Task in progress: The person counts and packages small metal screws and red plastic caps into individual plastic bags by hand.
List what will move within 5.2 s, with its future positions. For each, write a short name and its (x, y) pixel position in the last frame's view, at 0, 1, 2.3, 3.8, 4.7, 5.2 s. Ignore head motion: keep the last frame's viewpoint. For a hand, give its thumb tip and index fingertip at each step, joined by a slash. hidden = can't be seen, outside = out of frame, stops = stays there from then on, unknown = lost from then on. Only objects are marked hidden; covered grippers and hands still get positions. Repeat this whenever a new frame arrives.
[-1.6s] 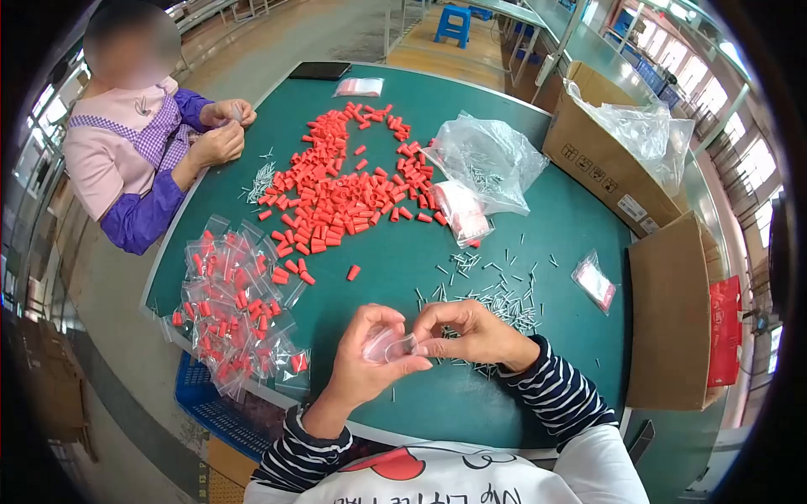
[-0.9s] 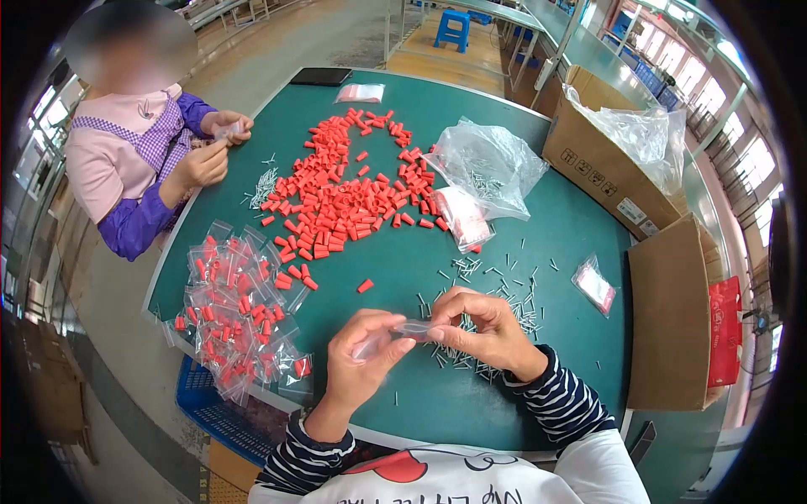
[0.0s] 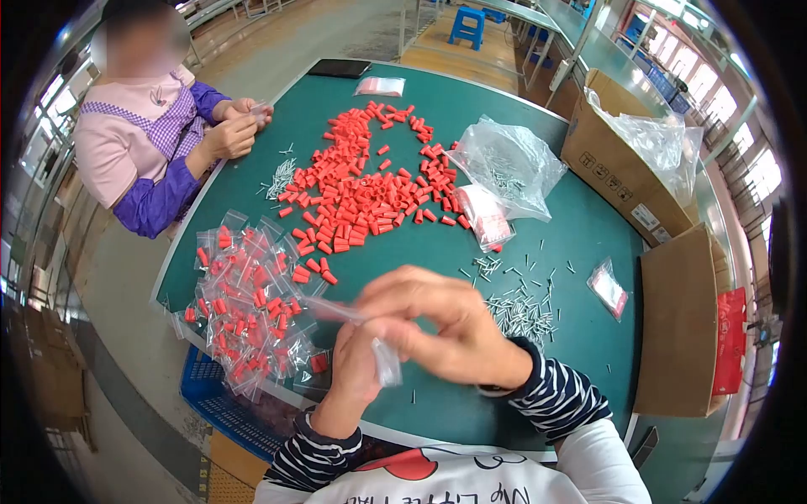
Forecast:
small clear zip bag: (338, 311) (417, 340) (419, 347) (448, 353) (444, 368) (436, 350)
bunch of empty zip bags: (387, 363) (383, 349) (404, 350) (416, 360) (413, 369) (408, 354)
left hand: (381, 316)/(400, 303) (429, 348)/(414, 342) (432, 343)/(420, 336) (450, 365)/(449, 341) (449, 372)/(453, 346) (444, 364)/(442, 335)
right hand: (384, 325)/(373, 310) (471, 333)/(469, 312) (454, 358)/(440, 346) (481, 360)/(473, 347) (479, 333)/(475, 327) (470, 345)/(468, 326)

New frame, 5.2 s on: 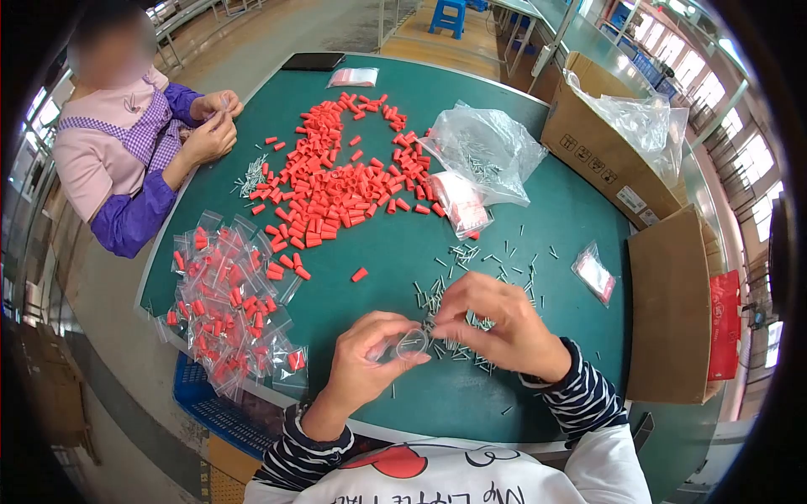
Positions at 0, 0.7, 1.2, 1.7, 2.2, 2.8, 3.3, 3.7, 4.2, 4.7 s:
small clear zip bag: (411, 344) (389, 359) (379, 351) (367, 337) (361, 343) (359, 356) (371, 328) (374, 340) (364, 338) (240, 403)
bunch of empty zip bags: (382, 349) (360, 363) (351, 354) (343, 345) (339, 352) (332, 350) (326, 347) (326, 355) (326, 354) hidden
red plastic caps: (291, 261) (291, 261) (284, 261) (356, 286) (356, 343) (354, 356) (362, 327) (370, 346) (300, 382) (246, 406)
left hand: (421, 357)/(416, 328) (408, 372)/(395, 342) (395, 361)/(378, 331) (386, 353)/(367, 320) (389, 353)/(368, 320) (394, 368)/(371, 350) (371, 344)/(359, 319) (360, 336)/(358, 334) (368, 338)/(360, 332) (238, 408)/(227, 394)
right hand: (442, 339)/(438, 319) (386, 312)/(374, 297) (297, 274)/(297, 265) (365, 299)/(345, 288) (399, 339)/(376, 314) (386, 362)/(372, 348) (393, 332)/(393, 323) (391, 335)/(390, 325) (389, 338)/(393, 330) (347, 390)/(333, 360)

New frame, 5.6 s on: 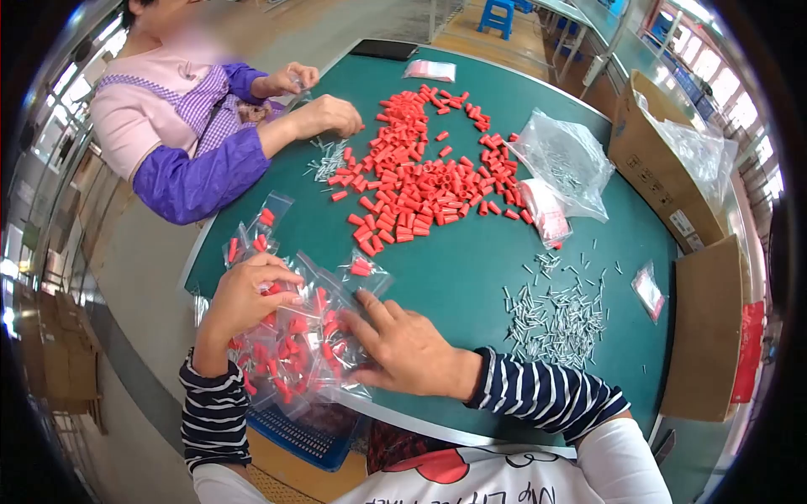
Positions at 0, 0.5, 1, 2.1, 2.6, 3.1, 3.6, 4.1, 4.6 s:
small clear zip bag: hidden hidden hidden hidden (519, 330) (526, 329) (539, 332) (525, 329) (518, 333)
bunch of empty zip bags: hidden hidden hidden hidden (511, 337) (522, 357) (507, 335) (489, 338) (499, 330)
pile of filled zip bags: (293, 330) (287, 319) (263, 403) hidden hidden hidden hidden hidden hidden
left hand: (295, 301)/(295, 281) (274, 233)/(272, 217) (234, 369)/(238, 364) (359, 365)/(359, 334) (543, 321)/(544, 305) (537, 319)/(536, 319) (538, 327)/(535, 316) (526, 341)/(519, 332) (536, 339)/(514, 329)
right hand: (358, 377)/(350, 311) (351, 387)/(338, 297) (295, 442)/(266, 403) (499, 400)/(492, 381) (532, 329)/(533, 326) (541, 337)/(540, 325) (551, 331)/(554, 330) (556, 326)/(555, 303) (552, 335)/(554, 320)

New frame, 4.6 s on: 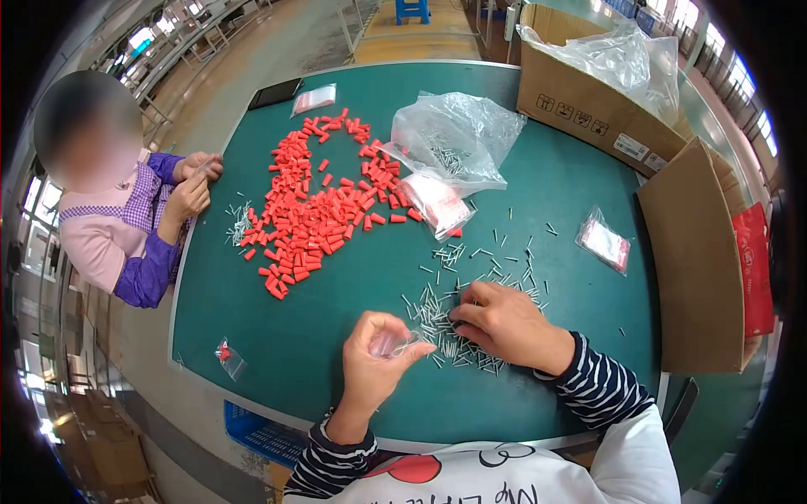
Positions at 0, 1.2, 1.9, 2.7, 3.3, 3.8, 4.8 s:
small clear zip bag: (406, 344) (414, 363) (415, 358) (412, 347) (388, 341) (365, 327) (364, 328)
bunch of empty zip bags: (382, 345) (398, 364) (387, 374) (384, 363) (363, 355) (344, 343) (350, 340)
red plastic caps: hidden hidden hidden hidden hidden (392, 226) (365, 322)
small metal screws: hidden hidden (461, 294) (447, 308) (394, 340) (368, 326) hidden
left hand: (433, 345)/(399, 341) (442, 376)/(427, 351) (430, 374)/(418, 337) (424, 364)/(408, 326) (401, 353)/(381, 321) (379, 340)/(359, 308) (386, 335)/(365, 305)
right hand: (463, 334)/(460, 318) (445, 372)/(430, 363) (484, 309)/(467, 297) (451, 315)/(446, 312) (415, 304)/(409, 292) (402, 233)/(398, 225) (378, 323)/(367, 311)

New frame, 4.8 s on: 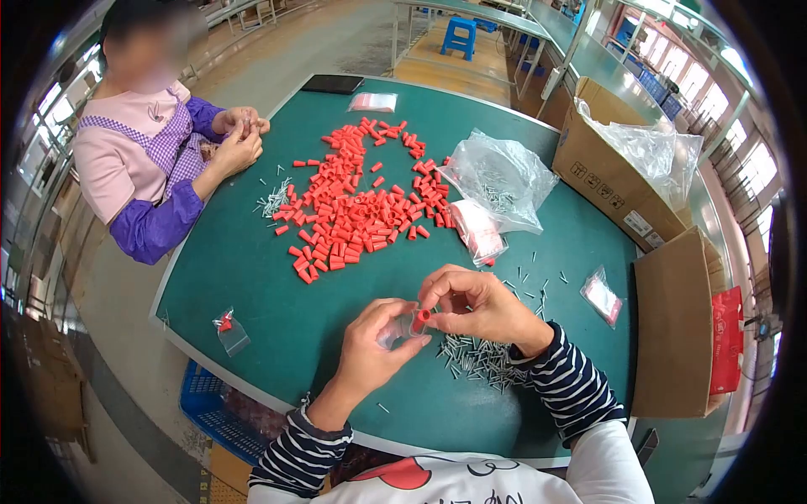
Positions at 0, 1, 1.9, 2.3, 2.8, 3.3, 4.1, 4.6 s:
small clear zip bag: (403, 328) (431, 335) (398, 347) hidden hidden hidden hidden hidden
small clear zip bag: hidden hidden hidden hidden hidden hidden (375, 380) (452, 394)
bunch of empty zip bags: (387, 336) (380, 345) (354, 359) (229, 415) (264, 314) (354, 305) (361, 371) (414, 402)
red plastic caps: (420, 320) (432, 334) hidden hidden hidden hidden hidden hidden
heap of red plastic caps: hidden hidden (410, 210) (396, 212) (365, 232) (380, 321) (424, 329) (424, 329)
left hand: (421, 338)/(412, 306) (418, 342)/(415, 326) (397, 348)/(392, 342) (232, 416)/(228, 416) (274, 299)/(265, 276) (364, 288)/(360, 281) (377, 345)/(377, 334) (446, 389)/(445, 376)
right hand: (431, 324)/(425, 310) (433, 348)/(437, 333) (417, 351)/(414, 345) (398, 194)/(423, 170) (346, 222)/(347, 201) (373, 313)/(374, 273) (416, 426)/(404, 404) (465, 401)/(466, 395)

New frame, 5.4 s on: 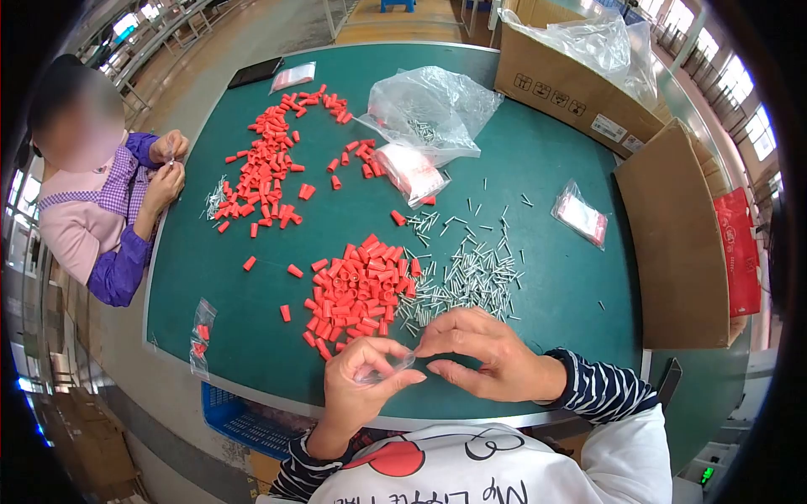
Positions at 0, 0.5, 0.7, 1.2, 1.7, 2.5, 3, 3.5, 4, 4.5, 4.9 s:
small clear zip bag: (398, 363) (409, 368) (425, 345) (424, 373) (426, 367) (410, 373) (405, 368) (408, 363) (405, 364) stops
bunch of empty zip bags: (368, 374) (382, 379) (370, 381) (381, 391) (387, 395) (384, 388) (380, 385) (383, 381) stops
small metal screws: hidden hidden hidden hidden hidden hidden (459, 311) (454, 315) (441, 323) (437, 323) (412, 363)
left hand: (422, 380)/(390, 374) (433, 383)/(411, 368) (411, 366)/(408, 355) (434, 390)/(405, 380) (439, 397)/(420, 352) (432, 393)/(414, 357) (420, 382)/(406, 355) (423, 377)/(409, 353) (420, 377)/(403, 352) stops
right hand: (438, 370)/(422, 352) (438, 368)/(435, 358) (446, 356)/(443, 344) (446, 385)/(425, 341) (451, 390)/(440, 373) (462, 320)/(463, 306) (467, 318)/(465, 307) (455, 318)/(453, 316) (454, 325)/(454, 318) (446, 332)/(446, 325) (418, 376)/(405, 360)

